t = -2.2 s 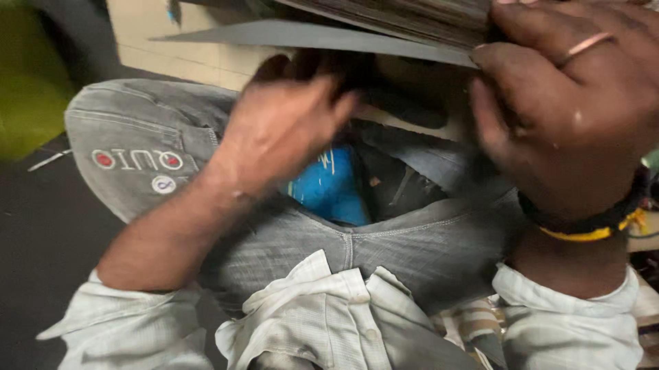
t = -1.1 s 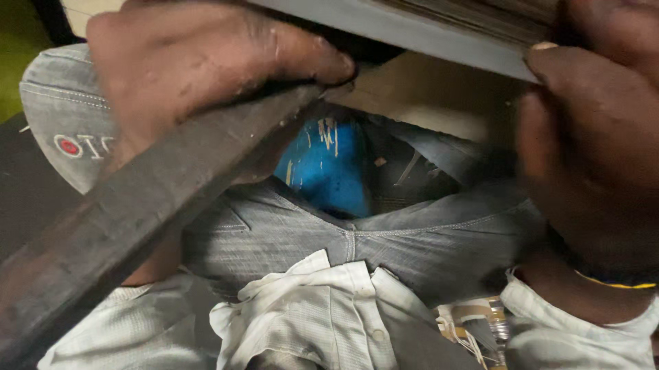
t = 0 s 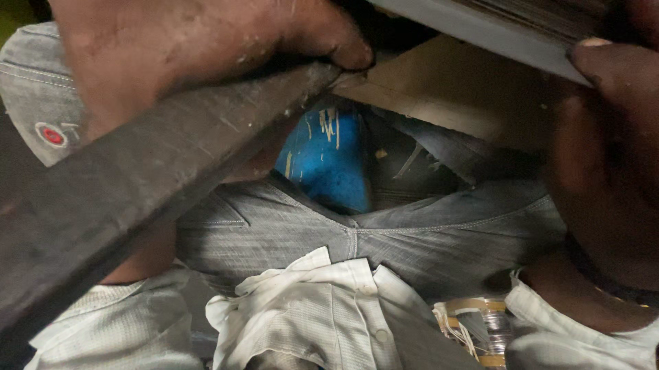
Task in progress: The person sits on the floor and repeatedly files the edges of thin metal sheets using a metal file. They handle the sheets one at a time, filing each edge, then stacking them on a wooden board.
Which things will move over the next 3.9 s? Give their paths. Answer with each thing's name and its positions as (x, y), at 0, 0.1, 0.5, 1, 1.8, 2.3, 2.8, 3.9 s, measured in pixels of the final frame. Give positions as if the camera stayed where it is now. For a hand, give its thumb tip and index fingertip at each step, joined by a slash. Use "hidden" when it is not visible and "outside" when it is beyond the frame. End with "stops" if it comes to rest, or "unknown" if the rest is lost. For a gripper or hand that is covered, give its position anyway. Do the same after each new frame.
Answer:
dark-handled metal file with pointed blade: (196, 154) (195, 154) (288, 187) (310, 193) (304, 222) (299, 213) (290, 192) (241, 175)
thin gray notched metal sheet: (453, 21) (457, 22) (460, 19) (434, 16) (392, 6) (436, 9) (427, 21) (392, 45)
left hand: (334, 80)/(355, 41) (333, 79)/(354, 39) (337, 101)/(357, 64) (348, 113)/(358, 83) (341, 137)/(335, 94) (320, 135)/(315, 109) (313, 117)/(330, 84) (356, 104)/(361, 65)
right hand: (587, 93)/(585, 73) (586, 95)/(582, 75) (585, 98)/(578, 74) (578, 90)/(575, 62) (605, 98)/(590, 71) (592, 103)/(592, 72) (572, 98)/(581, 72) (609, 116)/(612, 91)

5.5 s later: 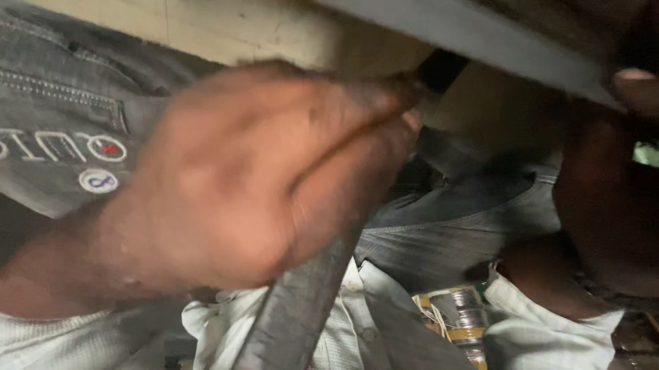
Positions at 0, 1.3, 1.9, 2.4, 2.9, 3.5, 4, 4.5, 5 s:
dark-handled metal file with pointed blade: (329, 242) (267, 236) (208, 244) (155, 159) (168, 60) (192, 87) outside hidden hidden
thin gray notched metal sheet: hidden (387, 32) (439, 69) (509, 120) (561, 96) (558, 128) hidden hidden hidden
left hand: (386, 159)/(382, 120) (347, 261)/(357, 211) (224, 236)/(220, 255) (205, 101)/(288, 149) (260, 6)/(330, 31) (291, 18)/(335, 58) unknown

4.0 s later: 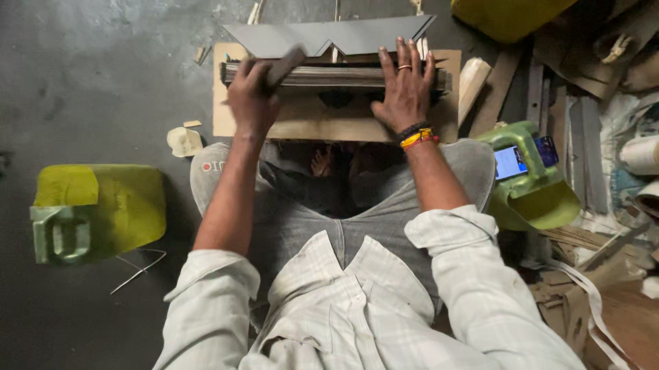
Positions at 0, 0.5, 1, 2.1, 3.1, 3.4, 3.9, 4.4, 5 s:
dark-handled metal file with pointed blade: (268, 80) (305, 26) (309, 33) (223, 128) (180, 166) (184, 169) (182, 155) (165, 148) (167, 146)
thin gray notched metal sheet: (329, 34) (337, 28) (334, 33) (247, 129) (190, 104) (186, 111) (163, 114) (167, 94) (213, 93)
left hand: (276, 82)/(273, 68) (317, 36)/(308, 27) (316, 45)/(311, 36) (245, 124)/(241, 117) (192, 138)/(194, 152) (191, 139)/(195, 158) (198, 133)/(197, 151) (185, 126)/(170, 129) (187, 122)/(178, 143)
right hand: (376, 102)/(382, 46) (366, 101)/(379, 45) (362, 103)/(377, 48) (331, 101)/(320, 89) (278, 106)/(284, 97) (277, 111)/(280, 105) (274, 116)/(284, 111) stops

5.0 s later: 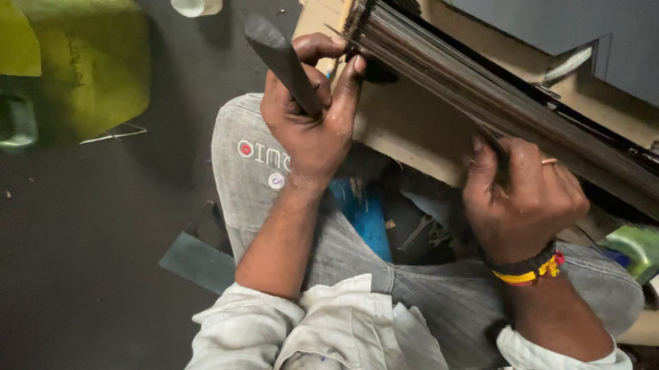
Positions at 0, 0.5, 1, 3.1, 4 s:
dark-handled metal file with pointed blade: (304, 90) (309, 90) (326, 78) (278, 112) (372, 174)
thin gray notched metal sheet: (463, 113) (461, 108) (465, 109) (499, 176) (453, 151)
left hand: (357, 65)/(323, 100) (357, 67)/(326, 103) (350, 83)/(345, 58) (305, 100)/(309, 92) (440, 176)/(437, 160)
right hand: (482, 142)/(502, 149) (483, 144)/(498, 151) (494, 149)/(500, 145) (515, 223)/(526, 217) (521, 217)/(533, 207)

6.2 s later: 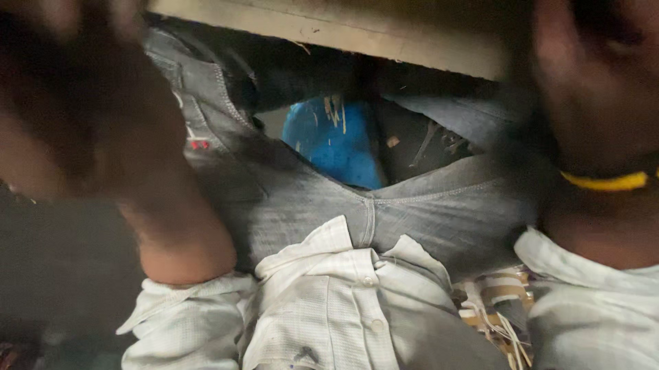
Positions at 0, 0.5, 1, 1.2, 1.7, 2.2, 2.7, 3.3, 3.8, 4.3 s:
right hand: (556, 32)/(571, 8) (608, 37)/(616, 3) outside outside outside outside outside outside outside outside

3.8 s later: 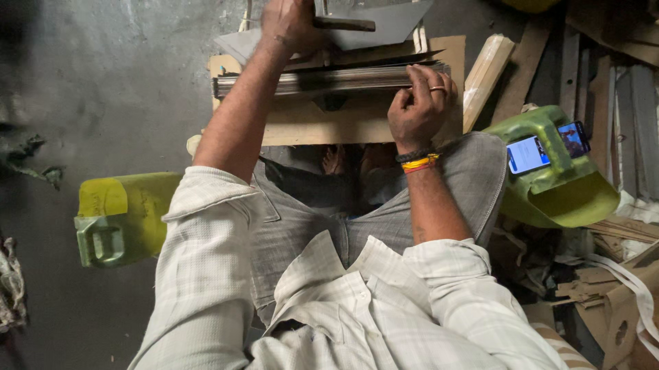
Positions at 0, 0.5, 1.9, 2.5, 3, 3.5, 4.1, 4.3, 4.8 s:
dark-handled metal file with pointed blade: (309, 22) (302, 90) (332, 126) (326, 118) (320, 115) (328, 111) stops
thin gray notched metal sheet: (327, 33) (350, 82) (353, 127) (348, 127) (338, 121) (345, 112) stops
left hand: (327, 40)/(309, 20) (319, 93)/(319, 63) (345, 123)/(380, 118) (342, 120)/(373, 115) (337, 119)/(359, 111) (332, 116)/(349, 94) (336, 121)/(348, 91) stops
right hand: (412, 88)/(410, 68) (433, 91)/(448, 74) (441, 112)/(458, 110) (442, 115)/(458, 115) (441, 109)/(456, 109) (438, 105)/(453, 107) (438, 102)/(452, 107) stops

